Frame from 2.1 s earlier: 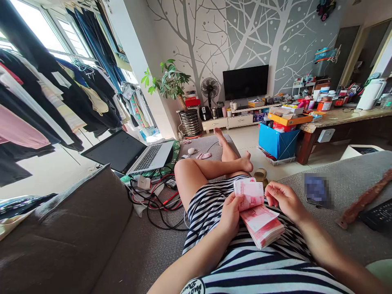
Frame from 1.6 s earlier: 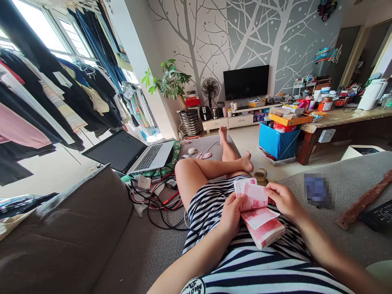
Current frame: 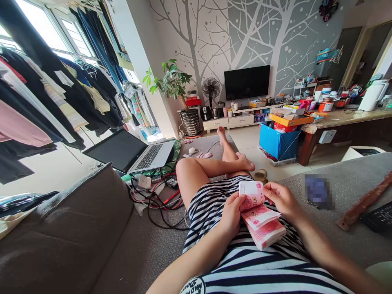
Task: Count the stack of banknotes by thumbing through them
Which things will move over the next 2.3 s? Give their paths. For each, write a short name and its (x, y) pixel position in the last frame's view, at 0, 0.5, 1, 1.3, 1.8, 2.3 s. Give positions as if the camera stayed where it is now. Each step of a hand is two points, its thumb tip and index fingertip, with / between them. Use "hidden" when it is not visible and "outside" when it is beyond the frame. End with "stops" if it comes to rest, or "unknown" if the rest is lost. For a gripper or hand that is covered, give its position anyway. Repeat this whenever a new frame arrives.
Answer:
right hand: (261, 188)/(262, 195) (258, 189)/(263, 197) (259, 190)/(265, 190) (264, 185)/(266, 185) (262, 189)/(263, 195) (264, 190)/(262, 199)

